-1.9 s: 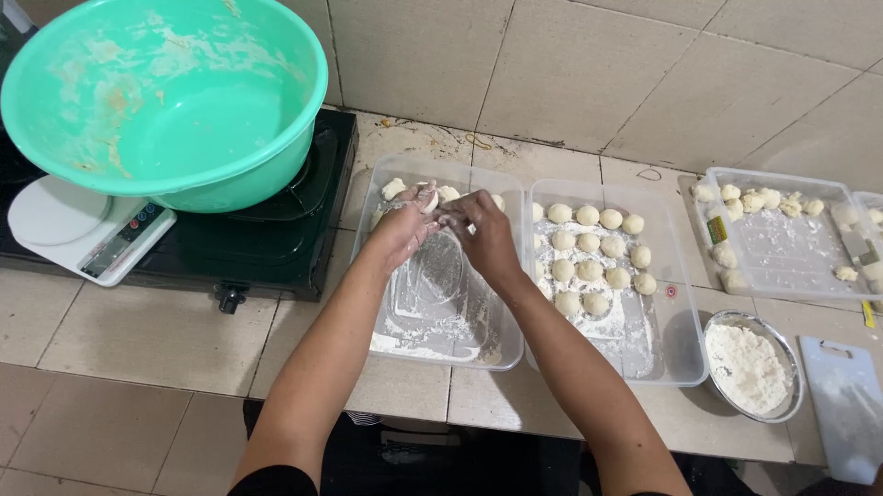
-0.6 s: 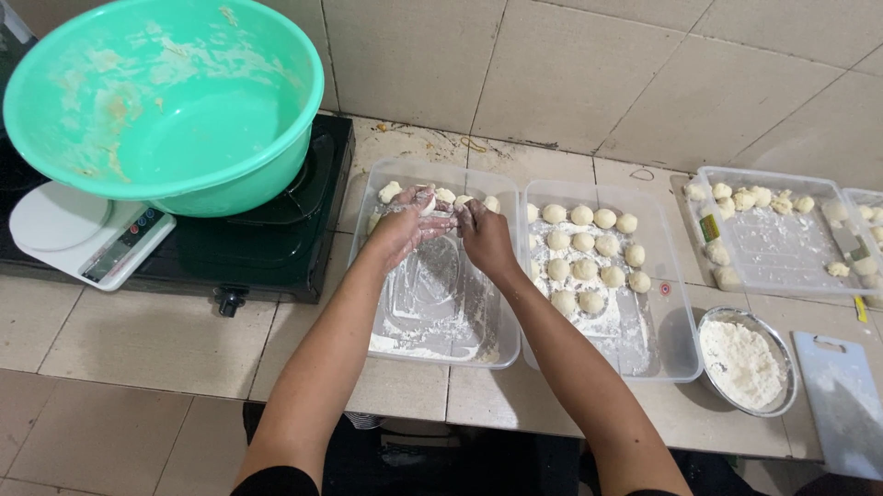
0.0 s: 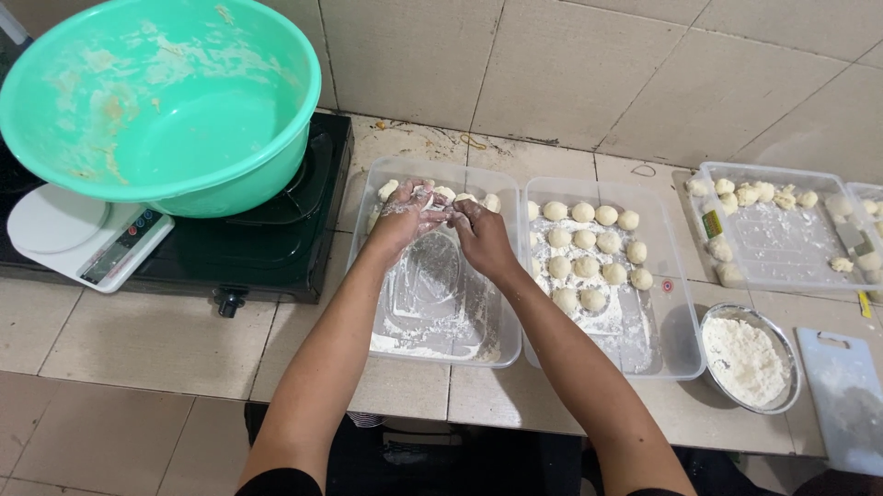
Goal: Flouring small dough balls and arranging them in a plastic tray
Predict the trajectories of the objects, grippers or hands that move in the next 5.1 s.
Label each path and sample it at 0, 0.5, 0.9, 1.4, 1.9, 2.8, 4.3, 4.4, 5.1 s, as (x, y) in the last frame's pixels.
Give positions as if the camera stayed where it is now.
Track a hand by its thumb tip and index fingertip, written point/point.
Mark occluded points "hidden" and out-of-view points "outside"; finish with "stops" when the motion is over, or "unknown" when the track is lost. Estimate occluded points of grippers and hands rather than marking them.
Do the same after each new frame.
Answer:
small dough ball: (426, 200) (427, 201) (418, 204) (391, 192) (412, 214) (452, 209) (442, 232) (440, 220) (447, 213)
left hand: (427, 192)/(429, 190) (427, 192)/(429, 192) (403, 185)/(414, 201) (383, 170)/(396, 181) (412, 183)/(421, 181) (434, 179)/(453, 219) (447, 212)/(450, 228) (445, 198)/(448, 216) (448, 200)/(452, 221)
right hand: (457, 213)/(449, 214) (463, 217)/(459, 214) (457, 226)/(455, 221) (461, 209)/(460, 220) (448, 217)/(454, 212) (454, 217)/(457, 201) (446, 217)/(456, 203) (454, 210)/(460, 197) (458, 202)/(454, 204)

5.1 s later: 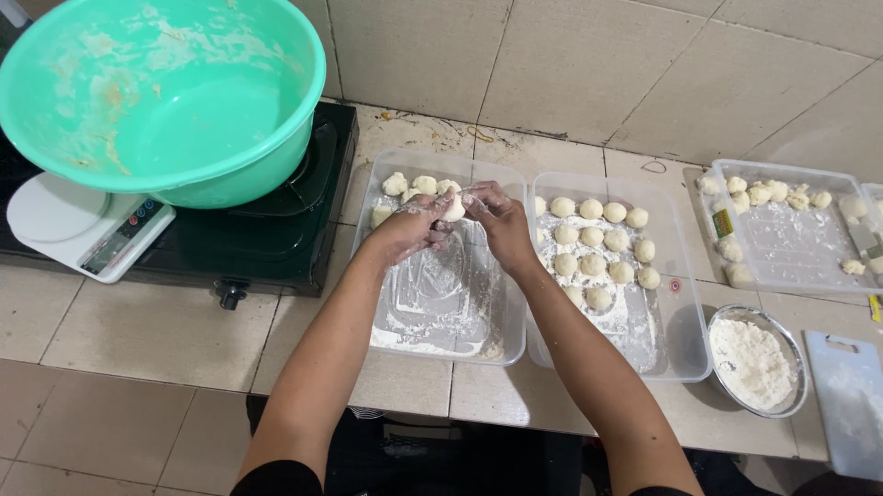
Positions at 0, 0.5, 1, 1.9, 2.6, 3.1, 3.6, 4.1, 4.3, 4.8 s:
small dough ball: (451, 208) (450, 227) (448, 226) (418, 208) (428, 200) (429, 202) (468, 218) (636, 290) (632, 304) (624, 303)
left hand: (452, 195)/(456, 216) (460, 205)/(463, 228) (462, 203)/(463, 223) (420, 188)/(423, 166) (421, 166)/(442, 178) (423, 174)/(442, 178) (432, 198)/(432, 186) (417, 205)/(413, 205) stops
right hand: (462, 197)/(459, 199) (453, 218)/(457, 196) (447, 216)/(448, 200) (440, 223)/(445, 196) (434, 225)/(433, 182) (435, 228)/(437, 186) (460, 218)/(464, 195) (619, 286)/(627, 272) (628, 301)/(631, 285) (630, 310)/(627, 307)

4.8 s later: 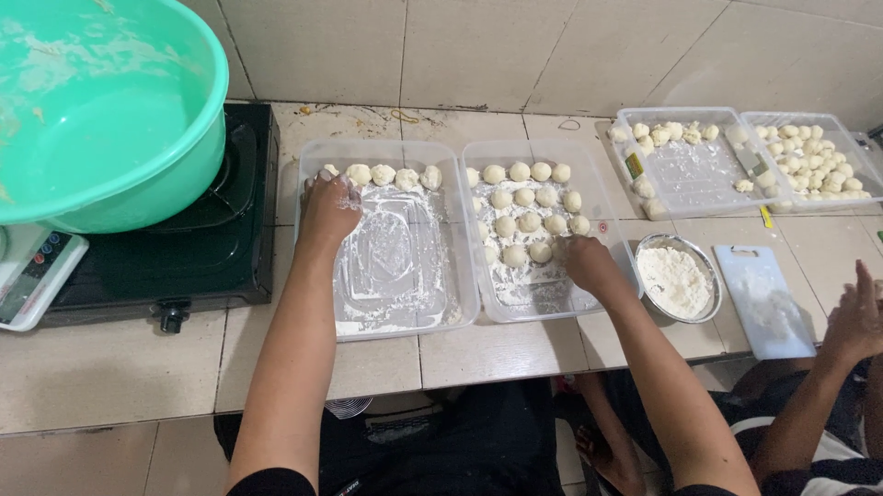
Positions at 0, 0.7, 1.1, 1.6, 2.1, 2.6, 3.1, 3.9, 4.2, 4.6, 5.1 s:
small dough ball: hidden (337, 218) hidden hidden hidden hidden hidden hidden hidden hidden (392, 184)
left hand: (351, 192)/(348, 194) (307, 162)/(315, 164) (318, 166)/(323, 169) (326, 169)/(330, 178) (328, 171)/(332, 183) (338, 181)/(337, 189) (340, 183)/(341, 188) (366, 203)/(369, 203) (367, 223)/(367, 215) (365, 214)/(364, 212) (382, 170)/(386, 199)
right hand: (569, 254)/(567, 253) (340, 239)/(330, 216) (338, 265)/(339, 262) (409, 227)/(397, 217) (359, 301)/(369, 304) (444, 269)/(433, 258) (359, 306)/(352, 303) (415, 259)/(415, 253) (443, 295)/(445, 295) (379, 318)/(373, 303) (396, 192)/(384, 171)

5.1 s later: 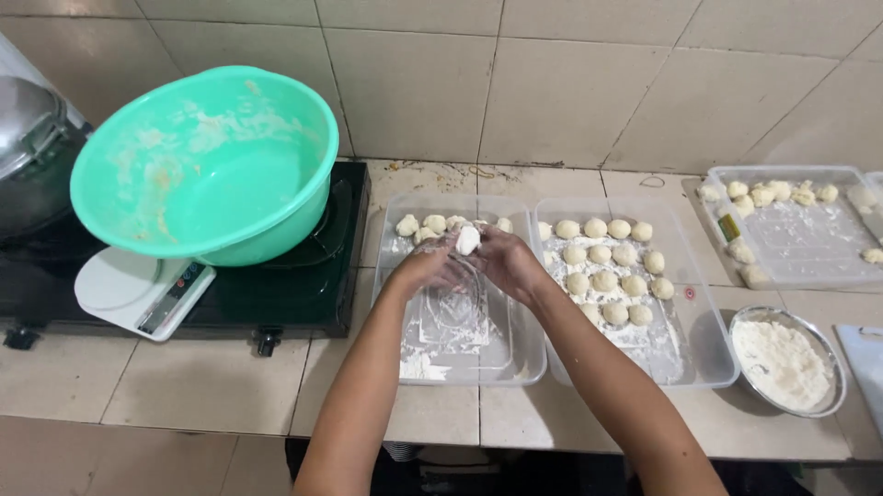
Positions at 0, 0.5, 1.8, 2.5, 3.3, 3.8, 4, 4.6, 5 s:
small dough ball: (468, 240) (462, 241) (441, 260) (444, 254) (454, 241) (447, 251) (445, 255) (436, 267) hidden
left hand: (460, 225)/(461, 251) (453, 223)/(457, 233) (441, 217)/(452, 238) (438, 214)/(455, 237) (450, 225)/(458, 234) (454, 255)/(464, 254) (458, 263)/(466, 259) (441, 244)/(451, 243) (463, 285)/(470, 279)
right hand: (471, 246)/(461, 226) (468, 239)/(469, 228) (451, 261)/(453, 240) (451, 262)/(451, 233) (464, 249)/(468, 233) (449, 265)/(457, 241) (454, 262)/(459, 244) (450, 268)/(442, 258) (457, 271)/(469, 247)

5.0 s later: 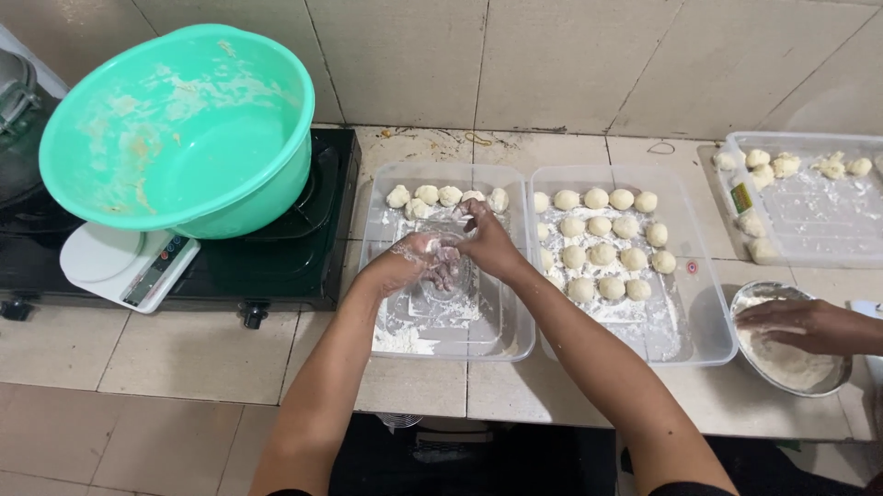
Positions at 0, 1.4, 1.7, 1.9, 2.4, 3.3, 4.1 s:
small dough ball: hidden (419, 240) (434, 222) (430, 228) (432, 233) (417, 225) (416, 239)
left hand: (446, 260)/(454, 254) (405, 206)/(433, 214) (424, 207)/(454, 228) (436, 219)/(436, 227) (438, 229)/(434, 224) (415, 206)/(422, 211) (419, 204)/(432, 222)
right hand: (444, 246)/(457, 221) (422, 258)/(422, 232) (439, 232)/(438, 222) (439, 233)/(437, 221) (430, 252)/(433, 211) (430, 241)/(438, 205) (427, 248)/(433, 205)

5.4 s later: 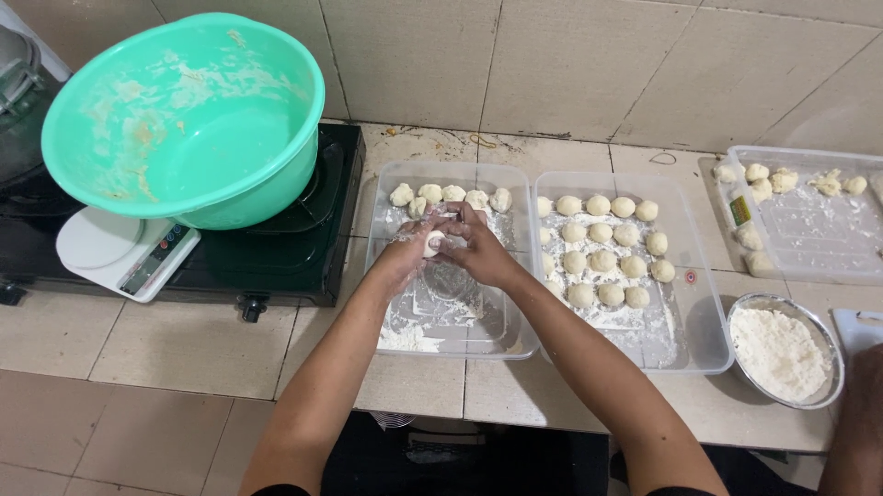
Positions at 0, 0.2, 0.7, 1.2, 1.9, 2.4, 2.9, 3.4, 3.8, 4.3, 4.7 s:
small dough ball: (432, 242) (434, 237) (421, 232) (425, 241) (431, 229) (427, 228) (431, 239) (425, 229) (432, 242) (415, 226) (433, 234)
left hand: (427, 218)/(429, 236) (440, 213)/(439, 230) (421, 202)/(442, 210) (424, 209)/(442, 212) (422, 204)/(453, 220) (429, 216)/(440, 226) (421, 209)/(447, 227) (418, 205)/(433, 225) (429, 215)/(436, 232) (421, 207)/(442, 214) (404, 204)/(444, 218)
right hand: (432, 248)/(432, 238) (430, 247)/(440, 234) (424, 259)/(428, 228) (430, 251)/(433, 220) (433, 241)/(428, 221) (438, 236)/(445, 204) (444, 233)/(433, 225) (431, 246)/(432, 220) (438, 249)/(425, 231) (434, 242)/(443, 202) (432, 248)/(430, 222)

